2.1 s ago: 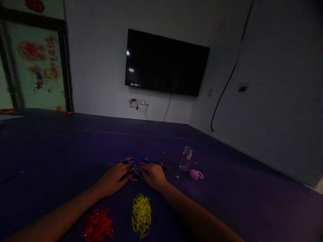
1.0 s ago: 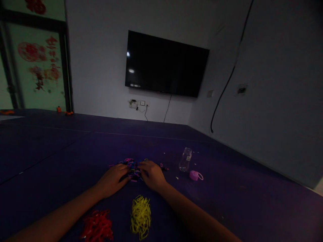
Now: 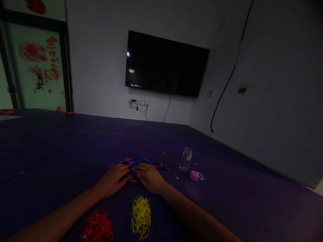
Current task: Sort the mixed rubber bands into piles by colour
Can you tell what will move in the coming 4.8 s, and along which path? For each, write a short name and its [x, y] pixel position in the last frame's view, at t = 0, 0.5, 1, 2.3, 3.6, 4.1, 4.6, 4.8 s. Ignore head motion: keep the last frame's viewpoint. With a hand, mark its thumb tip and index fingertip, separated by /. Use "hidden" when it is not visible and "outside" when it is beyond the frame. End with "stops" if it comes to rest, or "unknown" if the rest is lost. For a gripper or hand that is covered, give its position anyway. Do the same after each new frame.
right hand: [137, 176]/[132, 176] [147, 163]/[143, 165] [147, 167]/[145, 171] [147, 167]/[144, 172] [146, 167]/[142, 172] [146, 165]/[141, 169] [152, 157]/[147, 158] [153, 158]/[150, 159]

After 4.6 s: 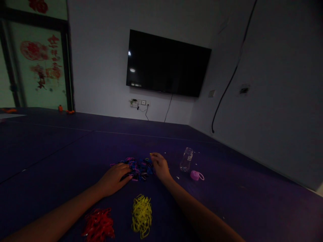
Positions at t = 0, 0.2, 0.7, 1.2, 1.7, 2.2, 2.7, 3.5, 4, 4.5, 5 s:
yellow rubber band: [147, 159] [147, 159] [147, 159] [146, 159] [149, 157] [139, 199] [139, 196] [139, 197] hidden hidden hidden
left hand: [132, 176]/[134, 175] [132, 176]/[134, 174] [135, 177]/[136, 175] [128, 163]/[130, 166] [129, 165]/[131, 168] [126, 164]/[127, 170] [112, 155]/[115, 164] [114, 155]/[117, 163] [117, 155]/[122, 160] [124, 162]/[129, 168] [124, 173]/[128, 175]
right hand: [152, 156]/[147, 158] [154, 158]/[151, 158] [152, 155]/[148, 156] [150, 160]/[146, 161] [152, 158]/[147, 159] [146, 204]/[140, 209] [150, 206]/[141, 205] [150, 204]/[138, 202] [149, 202]/[138, 200] [143, 174]/[134, 170] [142, 177]/[131, 173]

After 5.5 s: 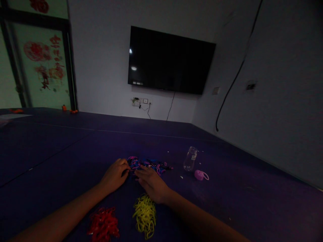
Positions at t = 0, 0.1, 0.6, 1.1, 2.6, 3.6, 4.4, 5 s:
left hand: [127, 170]/[131, 173] [127, 170]/[131, 173] [128, 170]/[131, 173] [128, 169]/[129, 173] [127, 171]/[130, 174] [128, 170]/[129, 173] [132, 170]/[133, 175] [134, 172]/[133, 178]
right hand: [139, 181]/[132, 176] [141, 177]/[134, 175] [138, 183]/[131, 182] [140, 177]/[136, 184] [140, 175]/[140, 185] [140, 175]/[141, 185] [139, 178]/[132, 177] [141, 178]/[134, 179]

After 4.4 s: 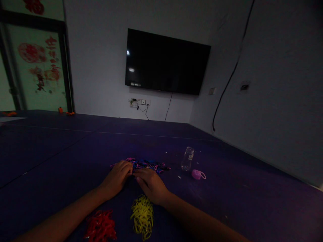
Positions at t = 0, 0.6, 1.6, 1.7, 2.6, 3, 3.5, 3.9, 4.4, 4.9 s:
yellow rubber band: hidden [136, 177] [138, 193] [138, 194] [138, 198] hidden hidden hidden hidden hidden
right hand: [137, 179]/[130, 179] [139, 180]/[132, 181] [144, 190]/[133, 195] [143, 189]/[133, 194] [138, 180]/[140, 183] [136, 188]/[135, 184] [145, 173]/[143, 176] [151, 169]/[149, 172] [145, 175]/[145, 178] [144, 178]/[143, 179]

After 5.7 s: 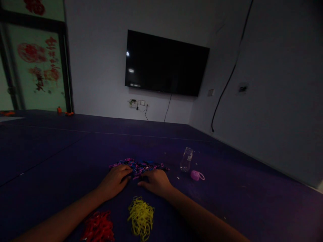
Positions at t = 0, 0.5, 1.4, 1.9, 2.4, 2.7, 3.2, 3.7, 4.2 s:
left hand: [129, 177]/[135, 174] [128, 177]/[135, 174] [127, 174]/[132, 173] [127, 175]/[133, 172] [127, 175]/[132, 174] [127, 175]/[130, 179] stops

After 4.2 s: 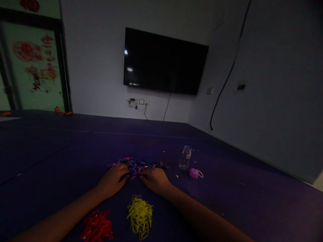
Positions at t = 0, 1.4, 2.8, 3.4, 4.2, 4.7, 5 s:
left hand: [127, 176]/[129, 179] [127, 176]/[130, 179] [127, 176]/[130, 178] [127, 176]/[130, 179] [127, 176]/[130, 178] [127, 175]/[132, 176] [132, 182]/[134, 185]

